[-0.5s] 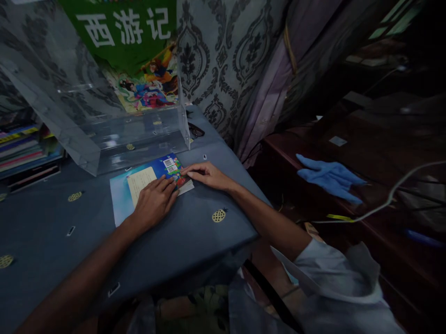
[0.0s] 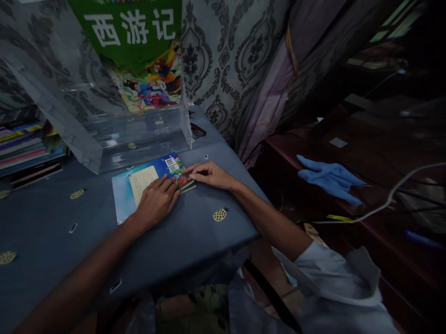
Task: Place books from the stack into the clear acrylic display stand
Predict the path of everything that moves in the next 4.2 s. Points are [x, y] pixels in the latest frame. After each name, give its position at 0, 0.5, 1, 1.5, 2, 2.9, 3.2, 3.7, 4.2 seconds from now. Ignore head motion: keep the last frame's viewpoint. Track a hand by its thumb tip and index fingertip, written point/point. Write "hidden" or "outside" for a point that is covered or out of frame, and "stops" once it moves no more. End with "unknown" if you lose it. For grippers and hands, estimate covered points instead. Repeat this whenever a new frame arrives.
blue children's book with fish cover: [153, 186] [152, 184] [150, 196] [147, 201] [146, 204] [144, 204] [148, 201] [156, 237] [136, 246]
left hand: [179, 191]/[180, 182] [156, 183]/[159, 179] [125, 202]/[123, 198] [154, 247]/[157, 231] [152, 244]/[157, 234] [138, 250]/[150, 233] [116, 241]/[122, 219] [123, 305]/[134, 277] [76, 277]/[84, 244]
right hand: [188, 178]/[188, 182] [189, 189]/[190, 187] [188, 182]/[184, 182] [177, 184]/[170, 185] [163, 231]/[154, 234] [164, 256]/[156, 251] [163, 255]/[154, 239] [191, 273]/[169, 264] [181, 238]/[170, 223]

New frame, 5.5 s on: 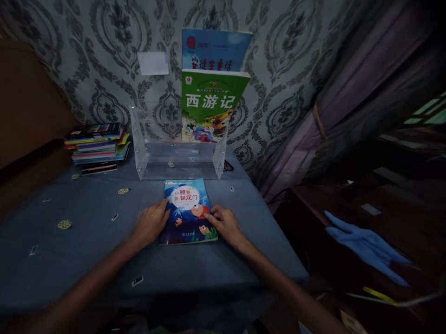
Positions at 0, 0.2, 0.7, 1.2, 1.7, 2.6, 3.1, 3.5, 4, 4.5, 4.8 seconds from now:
left hand: [167, 210]/[169, 202] [167, 207]/[169, 201] [171, 192]/[174, 185] [171, 191]/[174, 185] [171, 193]/[174, 186] [204, 222]/[211, 215] [201, 242]/[218, 240] [203, 241]/[214, 241] [195, 247]/[206, 243] [153, 253]/[172, 244] [155, 253]/[171, 246]
right hand: [204, 214]/[209, 218] [205, 213]/[209, 216] [179, 196]/[174, 188] [199, 188]/[195, 181] [199, 188]/[194, 182] [200, 186]/[193, 181] [199, 189]/[194, 183] [207, 215]/[197, 207] [213, 245]/[202, 230] [201, 248]/[191, 231] [172, 265]/[167, 241]

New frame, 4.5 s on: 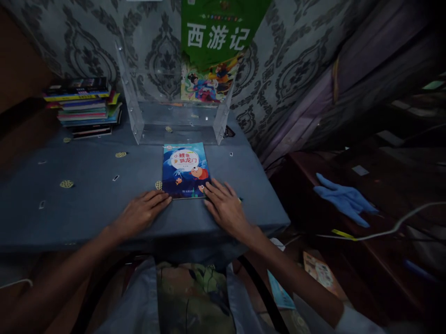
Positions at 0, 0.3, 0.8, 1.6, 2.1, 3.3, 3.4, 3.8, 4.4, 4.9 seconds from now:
left hand: [157, 207]/[174, 200] [159, 206]/[173, 201] [161, 202]/[172, 194] [171, 155]/[176, 151] [171, 154]/[175, 151] [171, 153]/[176, 148] [171, 153]/[177, 147] [186, 152]/[194, 146] [195, 157]/[206, 154] [199, 191]/[216, 191]
right hand: [201, 202]/[192, 189] [175, 216]/[170, 198] [206, 213]/[199, 195] [194, 174]/[188, 166] [200, 154]/[197, 147] [200, 153]/[197, 145] [201, 152]/[198, 144] [204, 149]/[199, 140] [204, 148]/[200, 139] [200, 151]/[200, 141]

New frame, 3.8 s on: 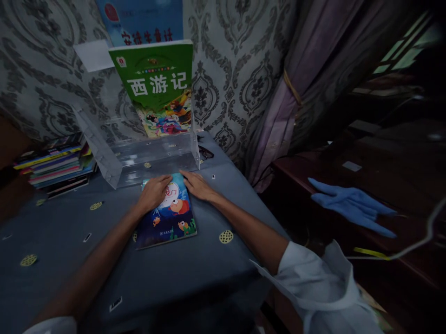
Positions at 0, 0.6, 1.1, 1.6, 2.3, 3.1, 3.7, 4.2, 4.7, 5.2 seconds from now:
left hand: [165, 186]/[174, 178] [175, 190]/[186, 184] [179, 235]/[198, 231] [182, 239]/[198, 235] [184, 238]/[193, 236] [140, 259]/[156, 247] [136, 259]/[151, 248] [136, 258]/[151, 247] [138, 250]/[150, 236] [150, 194]/[153, 187]
right hand: [183, 180]/[177, 171] [183, 178]/[178, 170] [180, 182]/[178, 171] [180, 186]/[178, 178] [189, 221]/[180, 205] [191, 232]/[182, 213] [165, 251]/[154, 237] [166, 208]/[161, 199] [176, 190]/[173, 181] [175, 190]/[173, 181]

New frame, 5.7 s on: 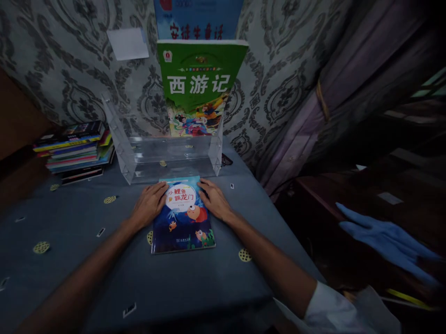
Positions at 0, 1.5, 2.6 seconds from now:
left hand: [166, 196]/[170, 187] [202, 217]/[206, 197] [153, 183]/[165, 179]
right hand: [199, 192]/[194, 184] [201, 184]/[196, 176] [177, 203]/[174, 193]

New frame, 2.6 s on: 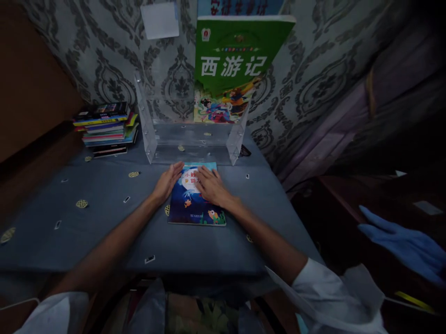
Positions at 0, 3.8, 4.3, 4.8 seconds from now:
blue children's book with fish cover: [197, 192] [233, 55] stops
left hand: [174, 162]/[184, 161] [194, 79]/[201, 39] [200, 76]/[204, 51] [201, 80]/[205, 70]
right hand: [194, 184]/[191, 175] [263, 71]/[260, 63] [261, 69]/[256, 58] [257, 78]/[252, 67]

